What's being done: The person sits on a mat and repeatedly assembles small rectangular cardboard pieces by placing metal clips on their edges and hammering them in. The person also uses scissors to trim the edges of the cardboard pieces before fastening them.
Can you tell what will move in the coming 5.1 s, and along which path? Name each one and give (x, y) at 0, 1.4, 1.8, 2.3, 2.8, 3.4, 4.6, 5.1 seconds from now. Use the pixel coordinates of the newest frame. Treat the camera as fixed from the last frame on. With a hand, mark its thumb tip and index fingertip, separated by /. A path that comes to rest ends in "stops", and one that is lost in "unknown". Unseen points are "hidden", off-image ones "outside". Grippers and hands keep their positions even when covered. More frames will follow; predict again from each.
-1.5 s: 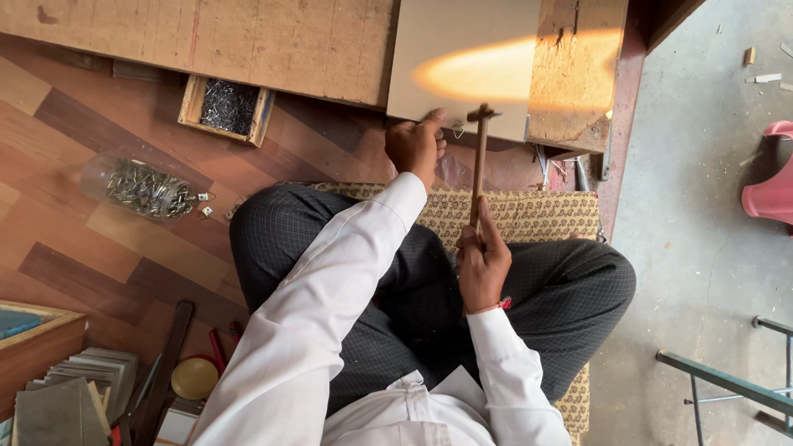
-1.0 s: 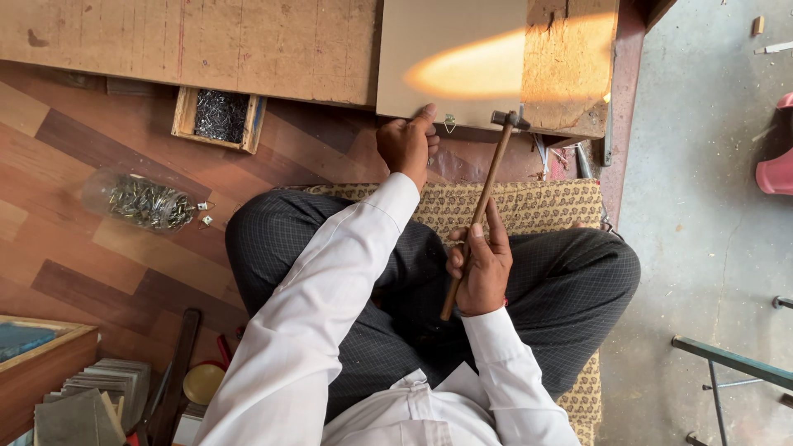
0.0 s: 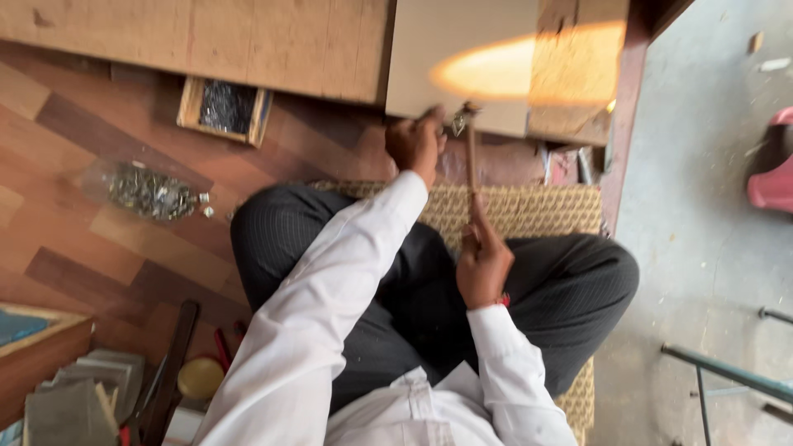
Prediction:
small wooden-handled hammer: (473, 180) (480, 187) (503, 153) (480, 167) (447, 280) (449, 227) stops
rectangular cardboard piece: (462, 62) (468, 48) (481, 54) (479, 51) (483, 31) (544, 28) hidden hidden
left hand: (441, 106)/(439, 125) (423, 94)/(376, 40) (435, 85)/(390, 37) (435, 85)/(387, 30) (432, 62)/(415, 47) (441, 94)/(460, 56) (422, 59)/(411, 44) (443, 62)/(440, 56)
right hand: (480, 227)/(494, 195) (468, 238)/(485, 204) (487, 217)/(504, 187) (479, 211)/(491, 178) (451, 289)/(468, 254) (581, 140)/(612, 109) outside outside

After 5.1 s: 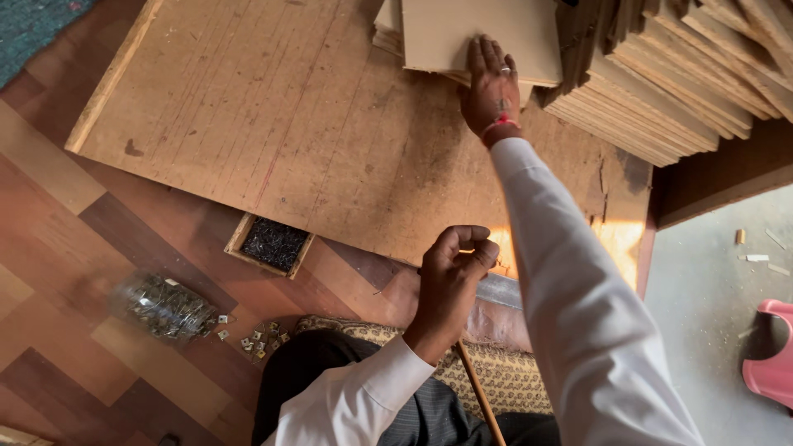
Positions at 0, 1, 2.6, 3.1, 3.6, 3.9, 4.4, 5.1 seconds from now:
rectangular cardboard piece: (477, 31) (723, 333) hidden hidden (608, 253) (630, 266) (655, 306) (675, 331)
large metal scissors: (604, 356) (604, 356) (593, 391) (568, 314) (549, 301) (554, 284) (540, 288) (579, 265)
left hand: (492, 245)/(487, 233) (488, 298)/(470, 281) unknown
right hand: (456, 82)/(476, 32) (576, 324)/(576, 308) (588, 419)/(599, 419) (543, 368)/(589, 326) (532, 330)/(562, 321) (523, 333)/(574, 294) (509, 328)/(548, 297) (526, 316)/(588, 289)

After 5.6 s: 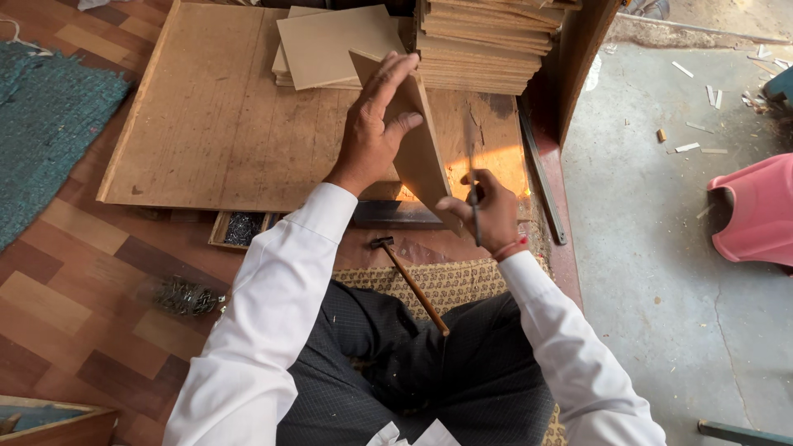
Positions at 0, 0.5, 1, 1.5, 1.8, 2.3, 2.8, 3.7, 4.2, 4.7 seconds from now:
rectangular cardboard piece: (415, 142) (402, 138) (395, 123) (394, 138) (404, 138) (412, 140) (411, 142) (416, 147) (422, 149) (425, 150)
large metal scissors: (473, 188) (491, 185) (506, 191) (493, 197) (474, 207) (488, 217) (485, 221) (484, 218) (470, 191) (466, 179)
left hand: (424, 116)/(409, 56) (418, 133)/(422, 94) (359, 90)/(361, 80) (383, 116)/(352, 44) (393, 115)/(369, 51) (403, 126)/(384, 55) (405, 122)/(389, 62) (415, 128)/(401, 53) (425, 138)/(414, 68) (409, 130)/(421, 81)
right hand: (439, 205)/(467, 186) (446, 200)/(460, 186) (465, 229)/(486, 209) (480, 235)/(511, 205) (462, 246)/(495, 219) (472, 256)/(509, 226) (471, 257)/(500, 233) (475, 248)/(505, 234) (455, 234)/(491, 203) (440, 233)/(481, 189)

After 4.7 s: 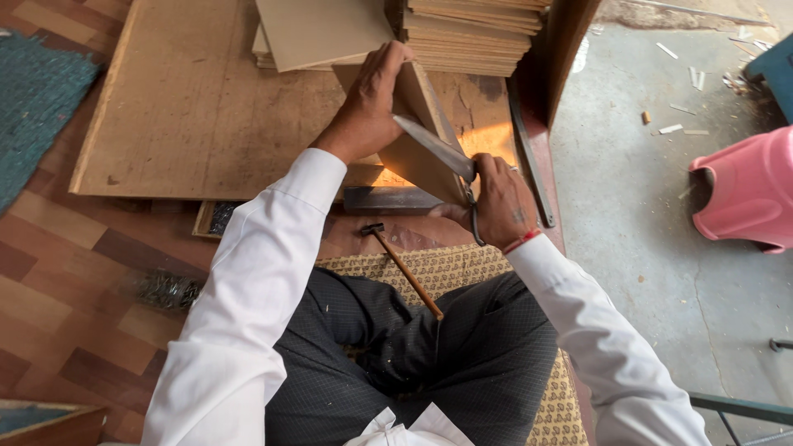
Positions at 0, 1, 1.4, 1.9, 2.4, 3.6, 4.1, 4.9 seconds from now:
rectangular cardboard piece: (415, 134) (428, 149) (423, 134) (372, 126) (348, 125) (373, 140) (388, 133) (407, 125)
large metal scissors: (458, 162) (476, 158) (563, 189) (557, 296) hidden (573, 318) (562, 298) (565, 306)
left hand: (399, 113)/(411, 61) (446, 152)/(443, 86) (436, 126)/(419, 67) (367, 78)/(373, 65) (255, 63)/(266, 73) (292, 65)/(316, 59) unknown
right hand: (431, 218)/(472, 173) (440, 207)/(490, 174) (520, 215)/(550, 208) (561, 321)/(575, 313) (531, 243)/(562, 216) (448, 198)/(449, 187) (564, 299)/(565, 287) (560, 341)/(574, 322)

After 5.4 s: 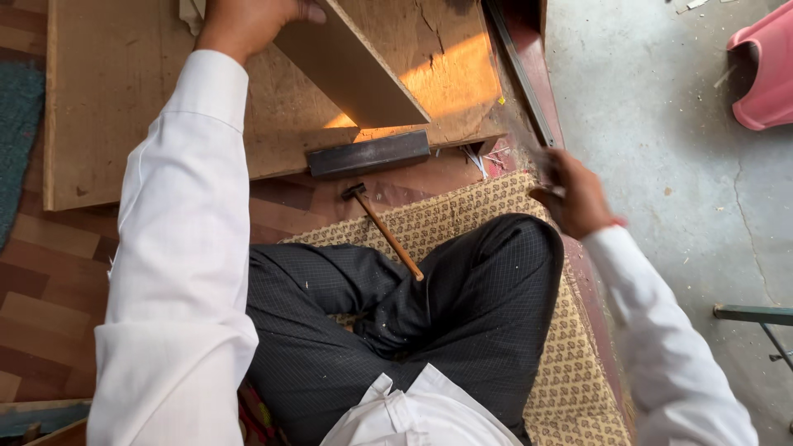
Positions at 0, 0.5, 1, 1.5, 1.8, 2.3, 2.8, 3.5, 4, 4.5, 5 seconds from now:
rectangular cardboard piece: (347, 69) (350, 70) (353, 71) (359, 67) (355, 68) (351, 69) (348, 66) (341, 72) (354, 75) (315, 93) (303, 92)
large metal scissors: (539, 159) (451, 140) (455, 145) (438, 137) (438, 133) (419, 113) (410, 92) (400, 79) (544, 110) (568, 225) (558, 207)
right hand: (529, 199)/(541, 162) (441, 190)/(466, 142) (443, 179)/(471, 154) (428, 185)/(460, 145) (420, 171)/(452, 143) (398, 155)/(435, 123) (383, 137)/(427, 109) (382, 138)/(427, 92) (503, 129)/(542, 102) (573, 255)/(582, 238) (559, 204)/(580, 177)

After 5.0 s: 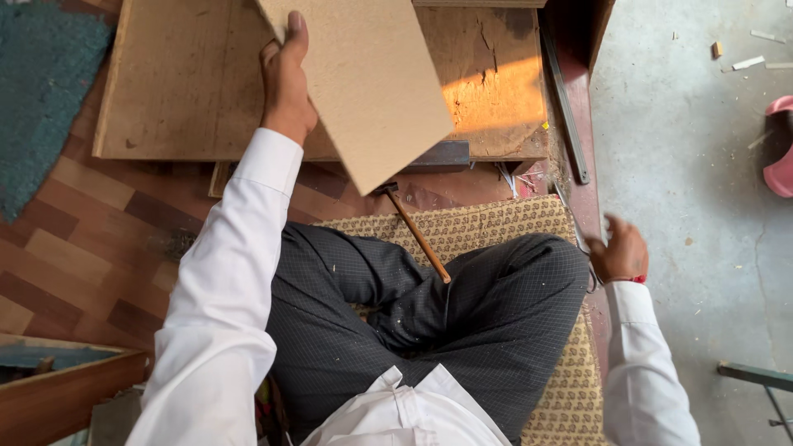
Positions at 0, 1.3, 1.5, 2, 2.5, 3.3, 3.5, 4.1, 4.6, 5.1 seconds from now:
rectangular cardboard piece: (365, 84) (410, 112) (410, 110) (406, 112) (400, 111) stops
left hand: (297, 20)/(299, 30) (384, 172)/(380, 125) (386, 172)/(379, 124) (384, 171)/(378, 131) (238, 155)/(225, 149) (245, 258)/(248, 253) (237, 234)/(234, 238) (419, 154)/(419, 151) (421, 154)/(412, 153) (417, 143)/(414, 143)
right hand: (581, 235)/(606, 212) (471, 170)/(481, 151) (469, 170)/(479, 152) (470, 163)/(473, 147) (452, 168)/(458, 145) (468, 162)/(468, 148) (452, 165)/(459, 158) (422, 168)/(420, 175) (424, 161)/(425, 169) (426, 158)/(425, 167)

